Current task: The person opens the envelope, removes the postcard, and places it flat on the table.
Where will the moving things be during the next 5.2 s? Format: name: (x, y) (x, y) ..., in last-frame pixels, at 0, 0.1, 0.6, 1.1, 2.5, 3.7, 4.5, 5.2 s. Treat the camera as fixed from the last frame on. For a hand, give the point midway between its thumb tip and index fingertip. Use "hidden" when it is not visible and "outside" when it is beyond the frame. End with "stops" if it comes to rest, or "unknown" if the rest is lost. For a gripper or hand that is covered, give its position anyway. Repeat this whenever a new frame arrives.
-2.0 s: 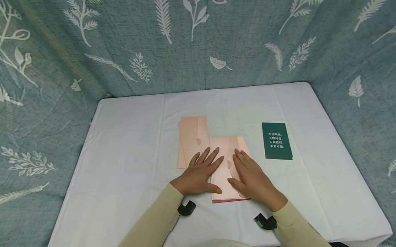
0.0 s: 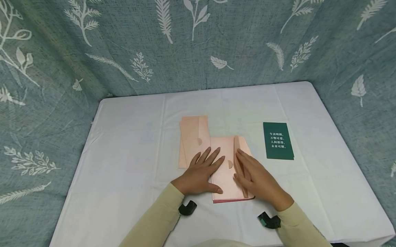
right hand: (227, 162) (227, 162) (230, 159) (236, 156) unknown

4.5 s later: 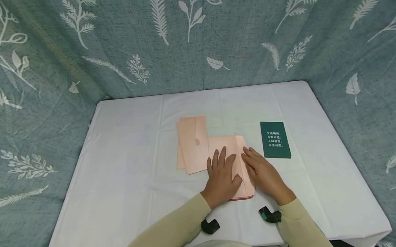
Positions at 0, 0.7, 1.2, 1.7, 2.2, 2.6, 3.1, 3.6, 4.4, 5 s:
green postcard with white text: hidden hidden hidden hidden (237, 159) (238, 159) (238, 159) (240, 158) (242, 155) (243, 154)
right hand: (235, 159) (234, 159) (230, 162) (228, 164) (229, 164) (230, 163) (231, 162) (233, 161) (238, 157) (241, 156)

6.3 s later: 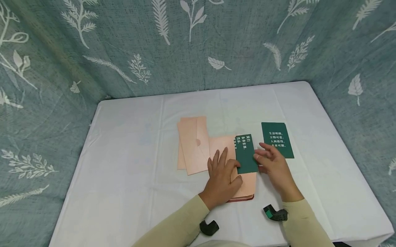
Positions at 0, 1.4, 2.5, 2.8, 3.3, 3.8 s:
green postcard with white text: (246, 154) (251, 152) (257, 148) (265, 146) (275, 142) (277, 141)
right hand: (247, 148) (253, 149) (261, 146) (267, 144) (277, 142) (279, 141)

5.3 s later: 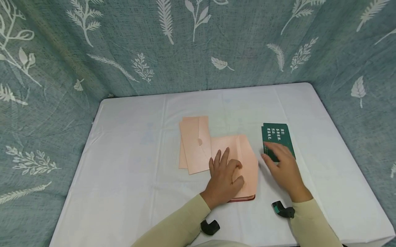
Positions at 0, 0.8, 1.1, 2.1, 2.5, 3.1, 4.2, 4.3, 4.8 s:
pink envelope: (196, 145) (196, 145) (196, 145) (197, 146) (197, 146) (205, 147) (211, 146) (211, 146) (214, 146)
left hand: (230, 171) (227, 164) (220, 155) (171, 138) (162, 140) (169, 141) (181, 143) (183, 143) (199, 145)
right hand: (254, 148) (238, 161) stops

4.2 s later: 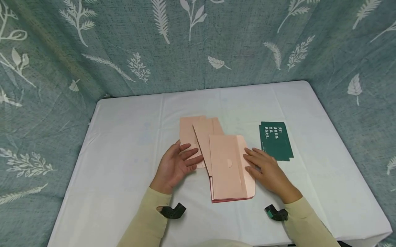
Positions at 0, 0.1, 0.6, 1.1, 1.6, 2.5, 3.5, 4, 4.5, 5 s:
pink envelope: (208, 146) (208, 146) (212, 146) (213, 145) (206, 142) (179, 125) (220, 162) (224, 166) stops
left hand: (178, 143) (180, 143) (196, 145) (198, 145) (189, 143) (164, 132) (198, 158) (201, 163) (202, 160) (211, 169)

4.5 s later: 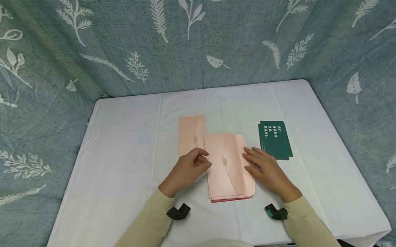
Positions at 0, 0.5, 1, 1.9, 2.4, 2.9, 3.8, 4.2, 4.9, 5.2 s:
left hand: (201, 159) (210, 168) unknown
right hand: (236, 159) (236, 159) (234, 159) (218, 167) (219, 166) (223, 160) (232, 159) stops

